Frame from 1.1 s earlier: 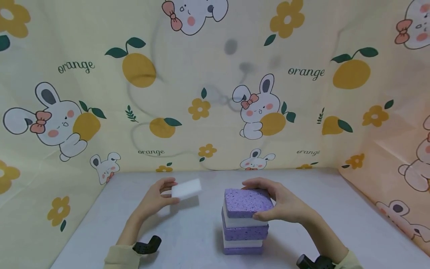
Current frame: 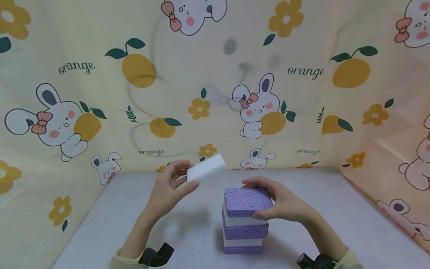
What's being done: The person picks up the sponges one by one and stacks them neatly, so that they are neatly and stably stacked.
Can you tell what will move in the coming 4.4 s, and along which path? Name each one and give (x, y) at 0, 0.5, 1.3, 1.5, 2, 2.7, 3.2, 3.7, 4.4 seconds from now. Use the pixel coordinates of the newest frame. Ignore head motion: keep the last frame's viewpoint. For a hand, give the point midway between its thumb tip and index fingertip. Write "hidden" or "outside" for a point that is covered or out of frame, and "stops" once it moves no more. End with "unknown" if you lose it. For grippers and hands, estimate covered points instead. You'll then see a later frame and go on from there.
white sponge: (206, 169) (225, 176) (247, 189) (247, 190) (247, 191) (247, 192) (248, 196) stops
left hand: (200, 173) (218, 180) (236, 190) (236, 189) (237, 190) (237, 190) (240, 193) (243, 195) (195, 198)
right hand: (254, 197) (254, 197) (255, 192) (256, 190) (256, 192) (256, 191) (258, 193) (259, 189) (267, 174)

